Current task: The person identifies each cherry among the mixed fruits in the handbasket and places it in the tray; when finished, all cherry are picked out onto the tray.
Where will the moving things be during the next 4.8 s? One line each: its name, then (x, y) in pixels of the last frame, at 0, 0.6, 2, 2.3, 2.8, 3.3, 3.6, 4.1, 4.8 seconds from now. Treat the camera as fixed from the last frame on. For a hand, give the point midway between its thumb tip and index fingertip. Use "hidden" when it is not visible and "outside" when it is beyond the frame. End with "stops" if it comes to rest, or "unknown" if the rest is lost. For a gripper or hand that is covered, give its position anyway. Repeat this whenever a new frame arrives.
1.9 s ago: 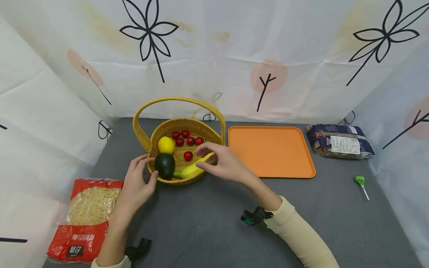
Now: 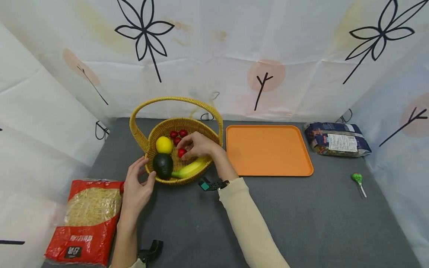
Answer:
red cherry: (182, 153) (193, 155) (233, 134) stops
right hand: (178, 155) (191, 158) (230, 136) (232, 134) (230, 133) (200, 151) (178, 146) (171, 141) (172, 142)

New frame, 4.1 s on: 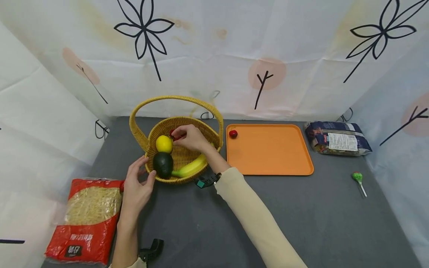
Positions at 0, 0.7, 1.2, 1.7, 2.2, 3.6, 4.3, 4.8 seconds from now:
red cherry: (176, 140) (175, 140) (176, 142) (175, 139) (176, 137) (251, 135) stops
right hand: (171, 140) (172, 141) (172, 144) (172, 140) (174, 138) (249, 136) (249, 133) (230, 143)

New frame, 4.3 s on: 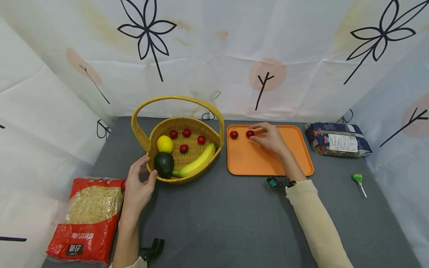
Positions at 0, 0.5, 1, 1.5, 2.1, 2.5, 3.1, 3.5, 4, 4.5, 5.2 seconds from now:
red cherry: (174, 134) (174, 134) (174, 134) (174, 134) (172, 134) (171, 135) (170, 136) (174, 134) (177, 130) (185, 139) (250, 138)
right hand: (250, 133) (231, 144) (189, 148) (174, 137) (171, 135) (169, 135) (168, 137) (170, 134) (172, 132) (181, 141) (248, 141)

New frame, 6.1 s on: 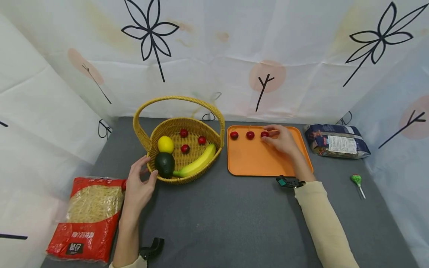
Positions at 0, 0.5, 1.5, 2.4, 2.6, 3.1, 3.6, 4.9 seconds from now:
red cherry: (184, 133) (184, 133) hidden (182, 133) (180, 136) (180, 138) (177, 136) (235, 154)
right hand: (264, 133) (255, 135) (179, 141) (179, 134) (178, 135) (178, 138) (174, 138) (234, 157)

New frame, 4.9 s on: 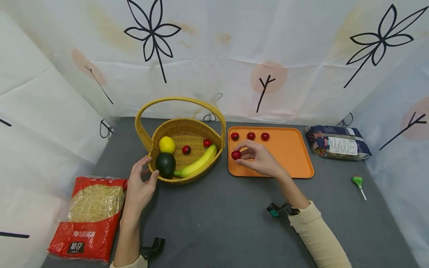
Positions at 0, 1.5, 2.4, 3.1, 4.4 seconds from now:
red cherry: (186, 150) (186, 150) (185, 149) (186, 150) (218, 159)
right hand: (235, 158) (190, 156) (181, 151) (182, 152) (217, 162)

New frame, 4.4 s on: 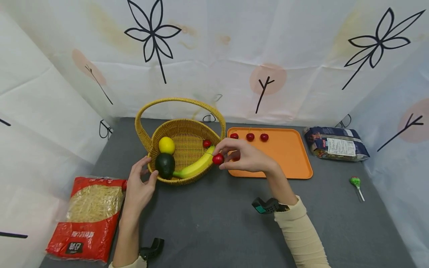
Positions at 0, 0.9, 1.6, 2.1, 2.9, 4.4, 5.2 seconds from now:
red cherry: (218, 159) (252, 154) stops
red cherry: (207, 143) (207, 143) (207, 143) (207, 143) hidden (185, 140) (231, 155)
right hand: (216, 162) (249, 157) (239, 155) (191, 150) (178, 141) (181, 143) (230, 157)

